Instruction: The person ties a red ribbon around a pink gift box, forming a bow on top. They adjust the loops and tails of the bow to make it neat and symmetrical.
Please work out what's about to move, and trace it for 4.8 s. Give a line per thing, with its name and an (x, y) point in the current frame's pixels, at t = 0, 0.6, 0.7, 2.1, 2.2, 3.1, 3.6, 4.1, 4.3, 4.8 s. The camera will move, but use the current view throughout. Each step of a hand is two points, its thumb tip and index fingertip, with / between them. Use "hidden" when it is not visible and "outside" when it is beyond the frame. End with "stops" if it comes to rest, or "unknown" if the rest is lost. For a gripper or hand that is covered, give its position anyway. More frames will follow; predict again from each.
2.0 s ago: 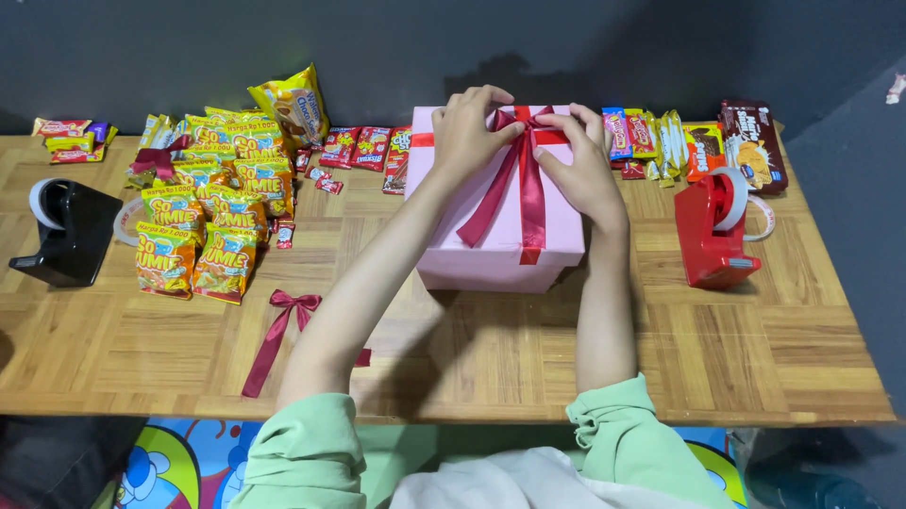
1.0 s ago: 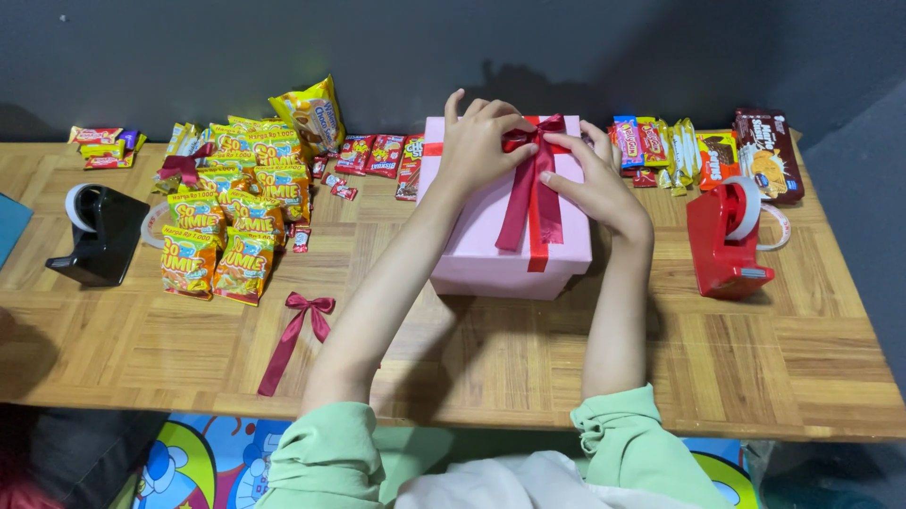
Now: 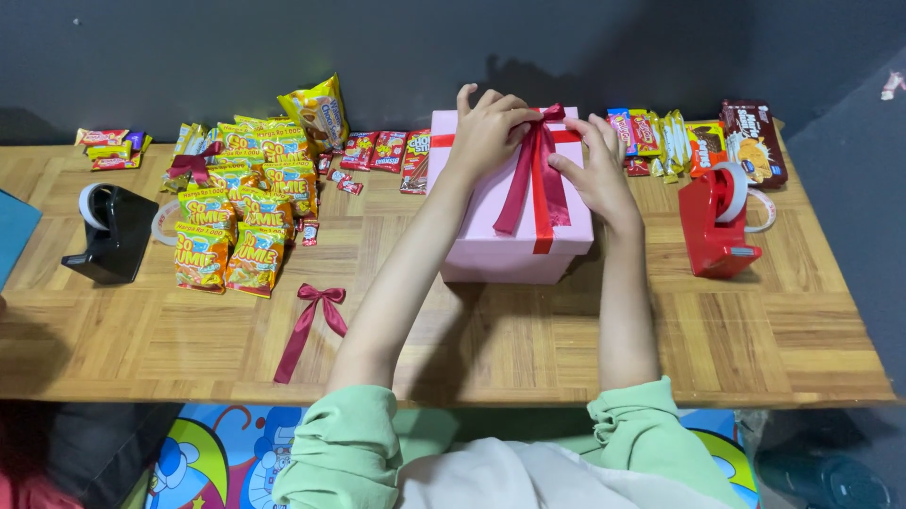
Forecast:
left hand: (524, 123)/(539, 117) (517, 131)/(539, 123) (516, 131)/(540, 121) (533, 123)/(540, 98) (527, 112)/(537, 96) (525, 123)/(543, 116) stops
right hand: (552, 156)/(565, 123) (516, 178)/(538, 174) (527, 179)/(540, 170) (563, 231)/(547, 213) (561, 230)/(546, 212) (646, 220)/(641, 200) (758, 243)/(761, 230) (739, 239)/(744, 234) (740, 242)/(744, 247) (743, 261)/(742, 260)

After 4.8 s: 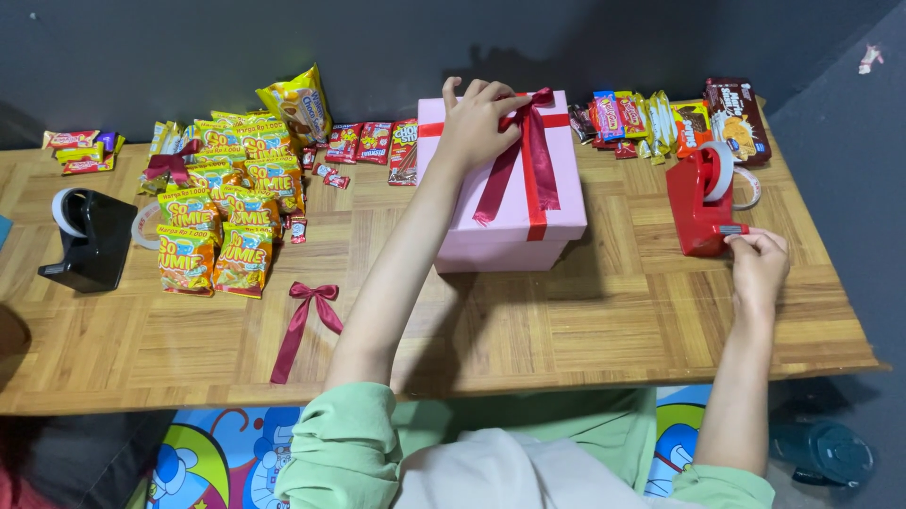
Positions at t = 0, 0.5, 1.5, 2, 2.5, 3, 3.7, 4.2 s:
piece of clear tape: (736, 233) (736, 233) (544, 86) (597, 53) (535, 90) (548, 86) (546, 54) (548, 49)
left hand: (514, 119)/(529, 101) (508, 120)/(525, 102) (538, 98)/(533, 104) (537, 101)/(533, 109) (538, 98)/(531, 105) (538, 106)/(532, 112) (523, 113)/(516, 101) (515, 114)/(521, 104)
right hand: (732, 239)/(731, 238) (736, 245)/(739, 232) (585, 87)/(541, 88) (605, 68)/(606, 40) (566, 83)/(537, 84) (562, 79)/(555, 77) (538, 86)/(549, 56) (533, 89)/(550, 50)

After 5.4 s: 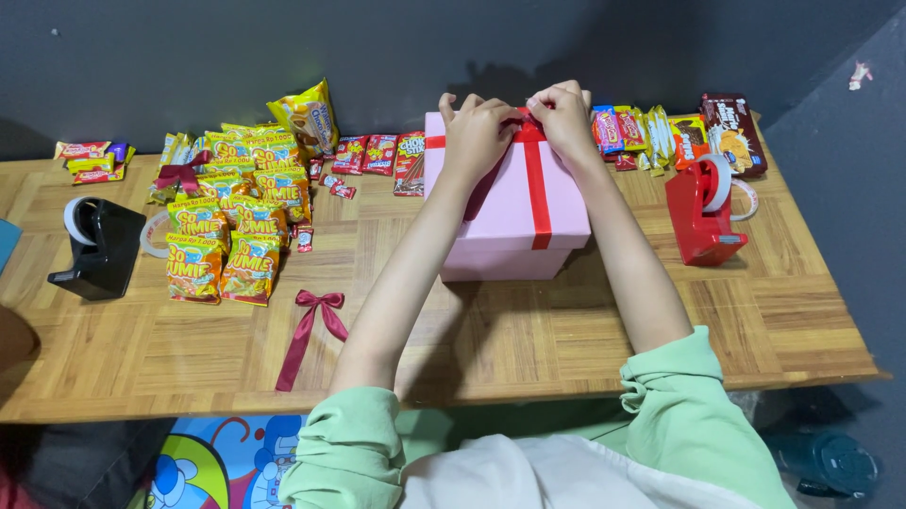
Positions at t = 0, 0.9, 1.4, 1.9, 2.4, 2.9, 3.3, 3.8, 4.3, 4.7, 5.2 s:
dark red satin bow: (518, 127) (517, 126) (516, 126) (519, 124) (520, 124) (519, 123) (521, 124) (538, 121) stops
right hand: (531, 100)/(527, 108) (529, 105)/(527, 114) (530, 106)/(529, 76) (555, 97)/(527, 108) (555, 110)/(527, 115) (542, 111)/(527, 111) (541, 119)/(528, 109) (540, 118)/(527, 107) (542, 118)/(528, 107) stops

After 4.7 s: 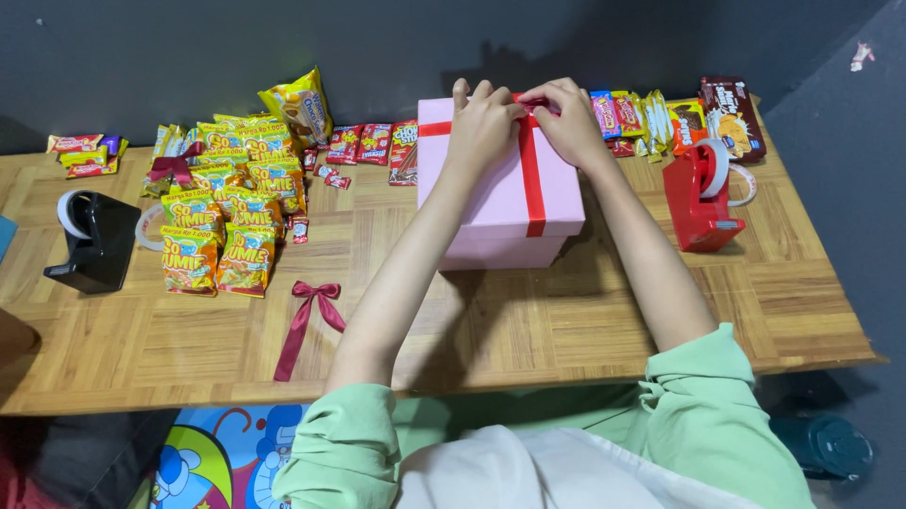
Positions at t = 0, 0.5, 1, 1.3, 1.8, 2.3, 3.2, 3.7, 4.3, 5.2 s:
dark red satin bow: (531, 107) (530, 108) (531, 106) (532, 107) (533, 106) (531, 108) (527, 105) (529, 103) (529, 105) (514, 136)
left hand: (510, 113)/(520, 116) (507, 109)/(522, 111) (505, 109)/(517, 110) (504, 110)/(524, 111) (506, 112)/(522, 110) (511, 103)/(515, 116) (509, 106)/(521, 109) (512, 105)/(523, 111) (503, 108)/(511, 105) (474, 167)/(483, 147)
right hand: (541, 108)/(520, 99) (543, 106)/(519, 101) (540, 104)/(526, 100) (535, 105)/(524, 98) (537, 104)/(525, 99) (539, 106)/(526, 101) (540, 105)/(518, 100) (538, 103)/(526, 96) (549, 95)/(550, 75) (551, 171)/(546, 148)

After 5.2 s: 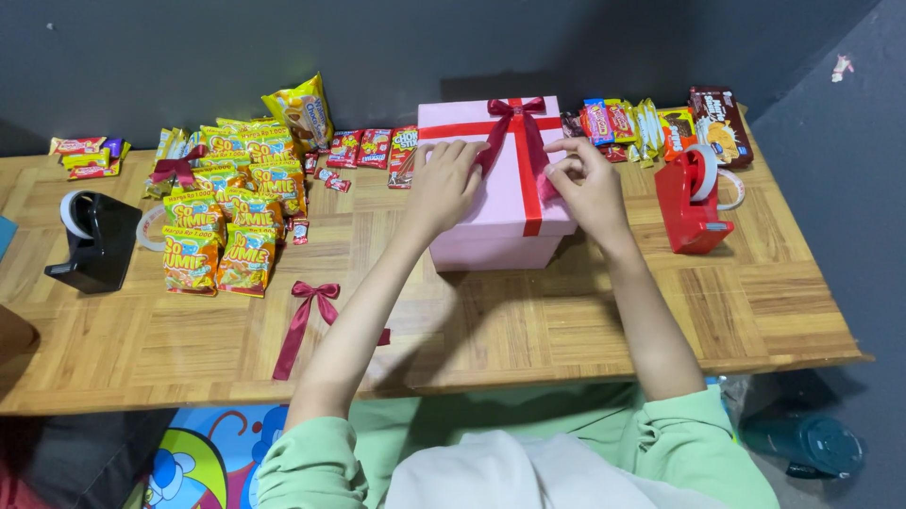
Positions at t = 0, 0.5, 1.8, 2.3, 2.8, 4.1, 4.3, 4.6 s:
left hand: (477, 167)/(486, 148) (478, 179)/(498, 152) (526, 199)/(522, 156) (523, 192)/(517, 158) (515, 193)/(519, 164) stops
right hand: (551, 171)/(546, 149) (549, 181)/(545, 162) (552, 180)/(535, 131) (542, 186)/(526, 135) (548, 192)/(528, 161) (534, 184)/(539, 191) (539, 176)/(534, 178) (529, 170)/(526, 162)

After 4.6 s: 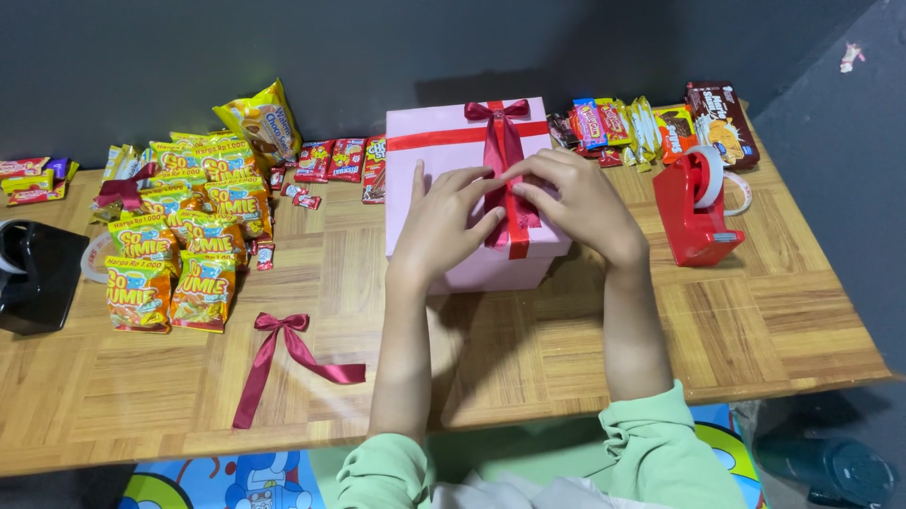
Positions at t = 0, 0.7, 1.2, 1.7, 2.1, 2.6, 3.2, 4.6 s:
dark red satin bow: (282, 346) (282, 346) (282, 346) (282, 346) (282, 346) (282, 346) (282, 346) (308, 337)
left hand: (498, 213)/(502, 185) (495, 216)/(503, 193) (497, 218)/(503, 186) (500, 229)/(504, 197) (478, 220)/(485, 193) (485, 224)/(493, 196) (497, 233)/(497, 208) (294, 322)/(297, 310)
right hand: (510, 187)/(506, 178) (508, 209)/(497, 162) (507, 225)/(507, 135) (504, 228)/(503, 131) (511, 204)/(505, 149) (513, 198)/(505, 152) (504, 217)/(491, 172) (499, 196)/(493, 150)

